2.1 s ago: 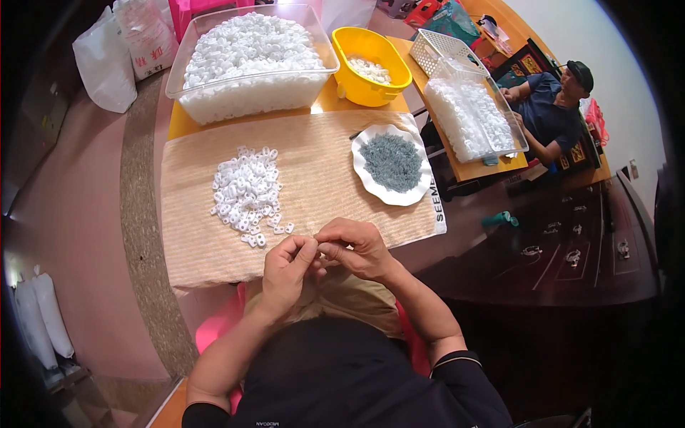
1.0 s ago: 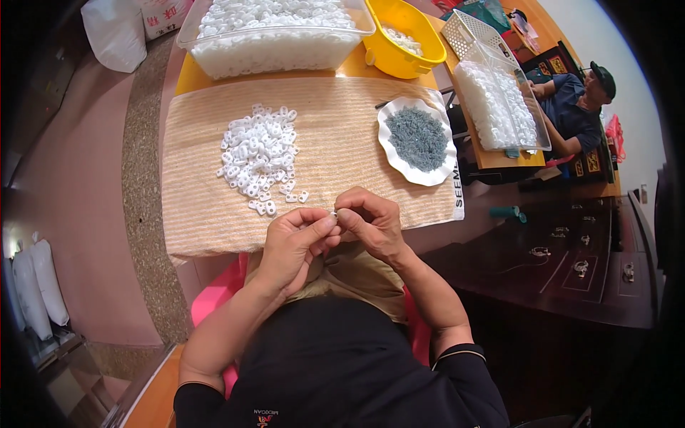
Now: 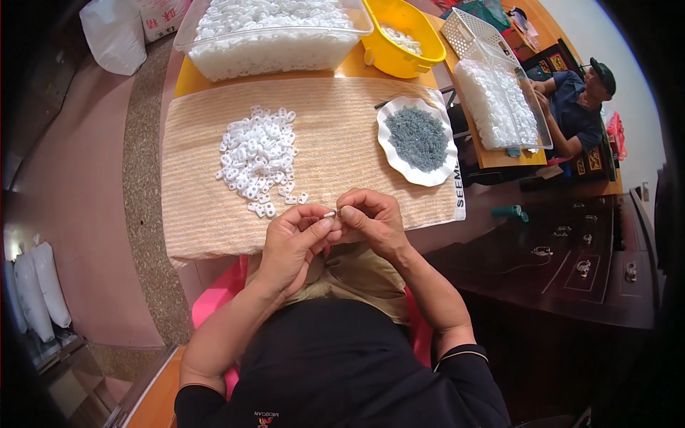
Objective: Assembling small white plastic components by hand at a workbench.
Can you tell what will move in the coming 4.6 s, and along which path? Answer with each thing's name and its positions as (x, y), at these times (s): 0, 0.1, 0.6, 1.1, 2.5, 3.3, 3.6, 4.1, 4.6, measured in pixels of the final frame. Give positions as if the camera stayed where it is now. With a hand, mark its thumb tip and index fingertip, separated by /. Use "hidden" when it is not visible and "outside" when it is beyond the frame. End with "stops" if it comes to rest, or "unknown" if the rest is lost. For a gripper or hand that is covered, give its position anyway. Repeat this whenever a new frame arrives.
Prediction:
right hand: (345, 210)/(341, 210) (346, 210)/(342, 209) (343, 212)/(339, 213) (341, 214)/(337, 215) (342, 214)/(337, 213) (339, 215)/(334, 217) (336, 217)/(333, 222) (337, 215)/(331, 215) (341, 213)/(334, 202)

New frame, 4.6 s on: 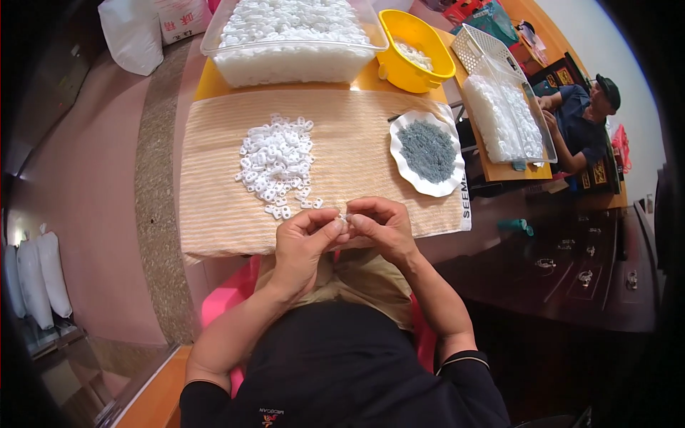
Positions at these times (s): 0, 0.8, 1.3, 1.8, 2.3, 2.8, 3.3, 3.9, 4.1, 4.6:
small white plastic part with wire spring: (345, 217) (349, 227) (345, 223) (344, 222) (342, 222) (336, 215) (328, 212) stops
white oval plastic cap: hidden hidden hidden hidden hidden (324, 174) (341, 175) (343, 179) (343, 179) (344, 186)
right hand: (354, 218)/(347, 209) (308, 191)/(300, 179) (305, 183)/(301, 172) (306, 180)/(304, 169) (289, 180)/(290, 169) (333, 175)/(334, 172) (349, 179)/(346, 172) (353, 181)/(352, 173) (352, 181)/(351, 173) (349, 190)/(348, 184)

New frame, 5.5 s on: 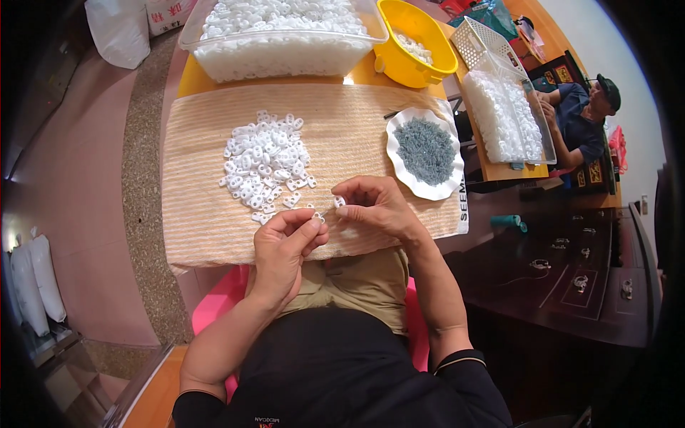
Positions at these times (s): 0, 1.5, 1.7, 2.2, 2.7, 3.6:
small white plastic part with wire spring: (319, 217) (321, 221) (321, 221) (321, 224) (322, 222) (326, 232)
white oval plastic cap: (339, 201) (333, 214) (333, 214) (329, 220) (329, 220) (330, 229)
left hand: (314, 222)/(312, 213) (316, 225)/(315, 217) (317, 225)/(316, 217) (318, 227)/(317, 219) (319, 227)/(318, 218) (324, 235)/(320, 232)
right hand: (342, 211)/(334, 194) (337, 225)/(327, 206) (337, 225)/(327, 208) (334, 230)/(323, 213) (335, 230)/(323, 212) (333, 245)/(323, 225)

